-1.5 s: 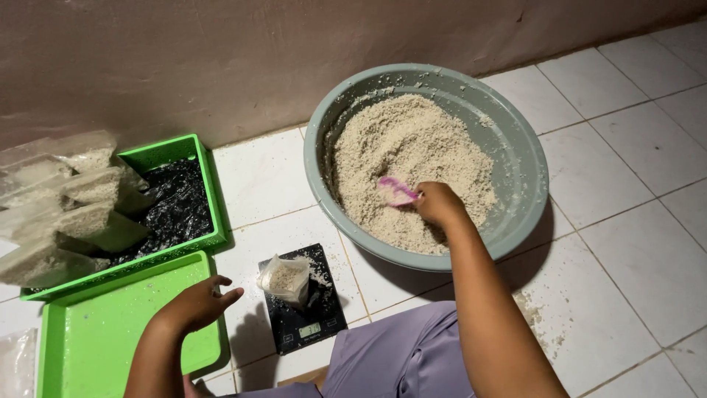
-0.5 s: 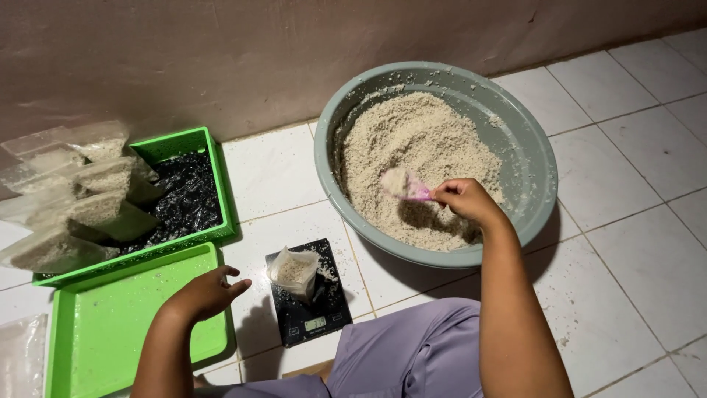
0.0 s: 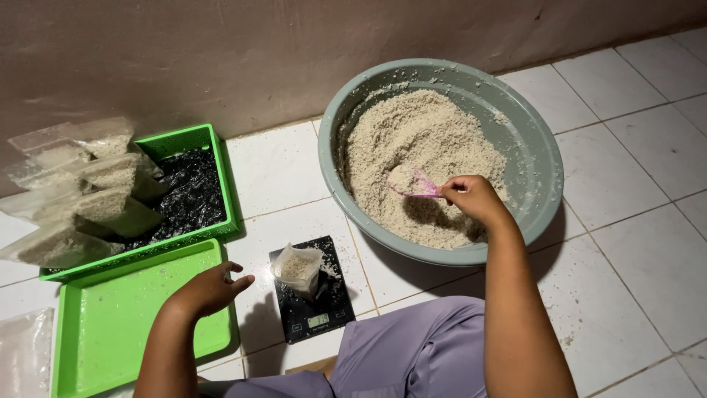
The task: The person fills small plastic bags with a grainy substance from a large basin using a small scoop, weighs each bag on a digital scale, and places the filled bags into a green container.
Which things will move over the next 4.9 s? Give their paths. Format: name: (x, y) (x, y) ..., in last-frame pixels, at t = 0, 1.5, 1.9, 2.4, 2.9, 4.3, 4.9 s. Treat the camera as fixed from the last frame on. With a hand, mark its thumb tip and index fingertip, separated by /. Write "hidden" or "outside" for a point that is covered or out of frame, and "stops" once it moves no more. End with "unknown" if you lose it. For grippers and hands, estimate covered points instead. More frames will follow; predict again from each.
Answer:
small pink plastic scoop: (414, 185) (311, 259) (288, 271) (294, 251) (407, 168) (428, 191) (328, 237)
left hand: (251, 278)/(237, 273) (271, 275)/(272, 268) (273, 274)/(274, 267) (262, 262)/(263, 259) (246, 267)/(234, 258) (251, 275)/(236, 272) (276, 270)/(265, 277)
right hand: (444, 195)/(443, 199) (340, 249)/(347, 249) (310, 244)/(314, 256) (332, 238)/(338, 249) (443, 175)/(447, 179) (460, 197)/(455, 196) (371, 234)/(372, 237)

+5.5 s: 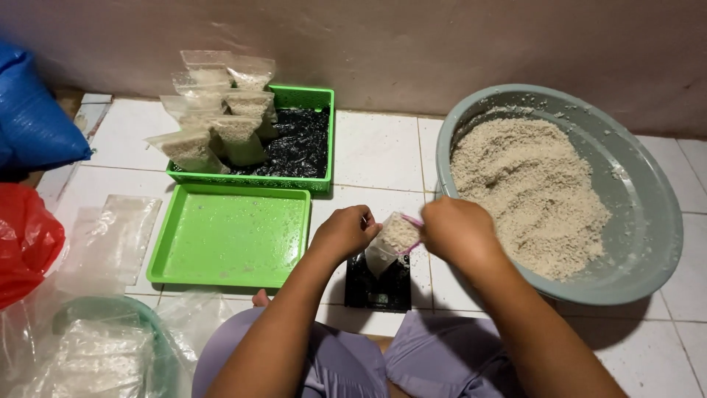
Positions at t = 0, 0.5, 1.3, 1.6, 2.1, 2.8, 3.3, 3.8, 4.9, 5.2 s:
small pink plastic scoop: (404, 232) (400, 229) (452, 212) (462, 206) (493, 198) (516, 202) (523, 219) (504, 225) (418, 224) (398, 233)
left hand: (374, 230)/(369, 234) (374, 229)/(368, 232) (331, 189)/(322, 196) (332, 197)/(322, 205) (336, 202)/(324, 209) (335, 204)/(324, 211) (338, 213)/(323, 214) (336, 213)/(325, 220) (371, 237)/(356, 233) (367, 233)/(358, 231)
right hand: (432, 233)/(440, 237) (433, 218)/(426, 238) (496, 223)/(494, 224) (504, 218)/(502, 220) (537, 217)/(536, 217) (556, 224)/(558, 224) (541, 243)/(543, 233) (536, 241)/(527, 243) (458, 239)/(457, 241) (426, 242)/(432, 252)

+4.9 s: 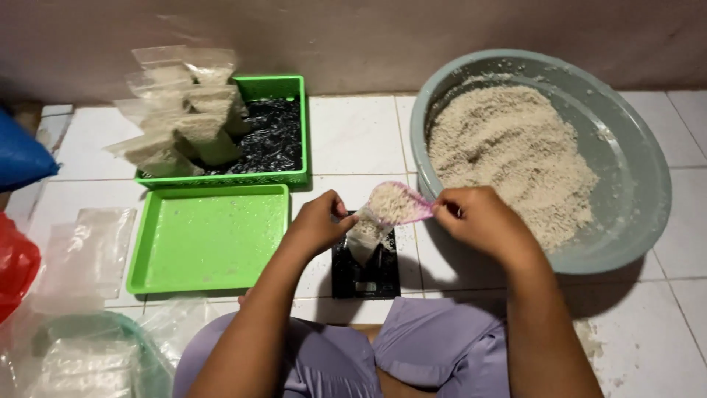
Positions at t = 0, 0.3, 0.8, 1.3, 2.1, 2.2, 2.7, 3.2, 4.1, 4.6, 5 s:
small pink plastic scoop: (400, 205) (381, 216) (372, 209) (373, 218) (410, 203) (408, 205) (411, 201) (492, 176) (498, 178) (503, 177) (416, 197)
left hand: (355, 223)/(340, 219) (351, 218)/(341, 217) (352, 217)/(343, 216) (350, 218)/(344, 217) (296, 182)/(291, 188) (299, 185)/(292, 192) (301, 185)/(294, 193) (313, 203)/(304, 204) (313, 204)/(305, 212) (315, 209)/(308, 215) (345, 222)/(335, 223)
right hand: (440, 216)/(439, 218) (409, 223)/(416, 232) (402, 209)/(399, 223) (409, 219)/(410, 233) (454, 212)/(448, 209) (453, 213)/(447, 210) (456, 211)/(449, 206) (515, 195)/(509, 190) (525, 195)/(518, 197) (536, 196)/(532, 203) (461, 205)/(454, 208)

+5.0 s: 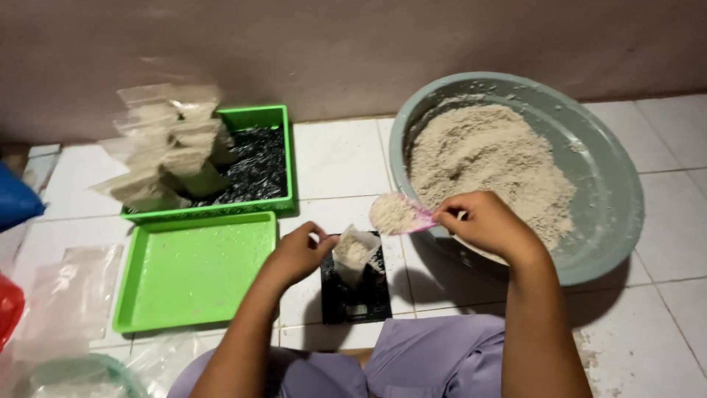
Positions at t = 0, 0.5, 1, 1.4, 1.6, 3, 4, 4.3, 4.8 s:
small pink plastic scoop: (401, 214) (366, 238) (364, 236) (374, 230) (379, 226) (369, 235) (379, 229) stops
left hand: (335, 242)/(325, 243) (337, 239)/(328, 246) (336, 238)/(330, 244) (338, 236)/(330, 240) (319, 222)/(314, 226) (327, 243)/(344, 228) (320, 235)/(325, 227) (320, 231)/(321, 222) (320, 230)/(319, 223)
right hand: (443, 220)/(438, 223) (394, 241)/(398, 251) (397, 237)/(398, 249) (406, 232)/(413, 246) (415, 229)/(416, 234) (398, 239)/(402, 245) (414, 231)/(416, 239) (420, 229)/(419, 225) (416, 231)/(418, 229)

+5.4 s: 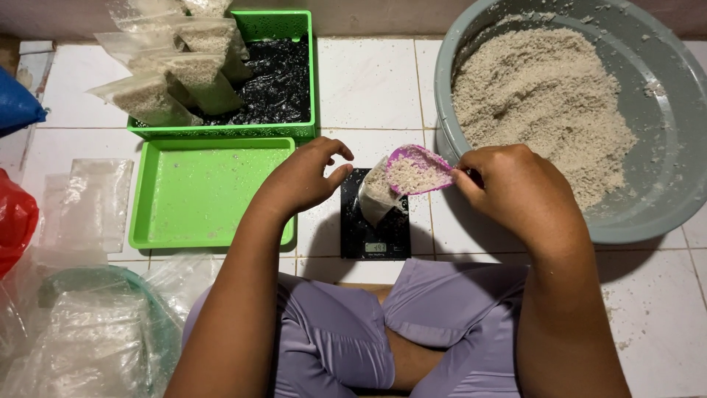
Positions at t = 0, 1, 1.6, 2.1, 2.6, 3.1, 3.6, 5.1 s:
small pink plastic scoop: (420, 170) (395, 187) (421, 171) (425, 169) (413, 177) (409, 176) (427, 163) (415, 171)
left hand: (347, 172)/(346, 163) (363, 184)/(356, 187) (341, 158)/(332, 168) (335, 155)/(327, 165) (355, 181)/(373, 171) (365, 194)/(382, 174) (337, 164)/(352, 150) (346, 166)/(367, 156)
right hand: (464, 179)/(466, 174) (430, 189)/(431, 202) (467, 179)/(466, 171) (470, 177)/(468, 167) (455, 182)/(456, 181) (445, 181)/(453, 189) (472, 170)/(472, 162) (458, 175)/(461, 186)

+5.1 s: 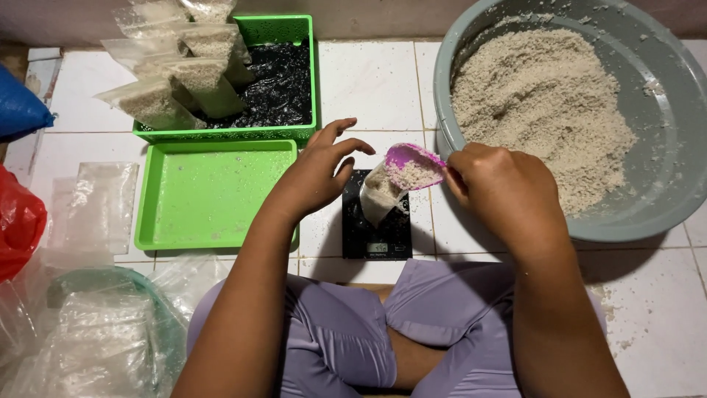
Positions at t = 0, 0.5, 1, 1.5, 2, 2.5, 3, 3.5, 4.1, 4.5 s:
left hand: (348, 165)/(369, 155) (363, 178)/(378, 170) (340, 153)/(354, 143) (366, 174)/(382, 165) (359, 172)/(370, 162) (354, 166)/(367, 161) (369, 182)/(385, 176) (352, 164)/(358, 155) (376, 169)/(374, 170) (383, 188)/(388, 184)
right hand: (458, 172)/(461, 183) (451, 181)/(458, 189) (468, 167)/(468, 179) (449, 175)/(452, 187) (460, 172)/(463, 182) (461, 172)/(463, 181) (449, 177)/(452, 185) (471, 165)/(468, 163) (456, 171)/(455, 174) (452, 176)/(456, 182)

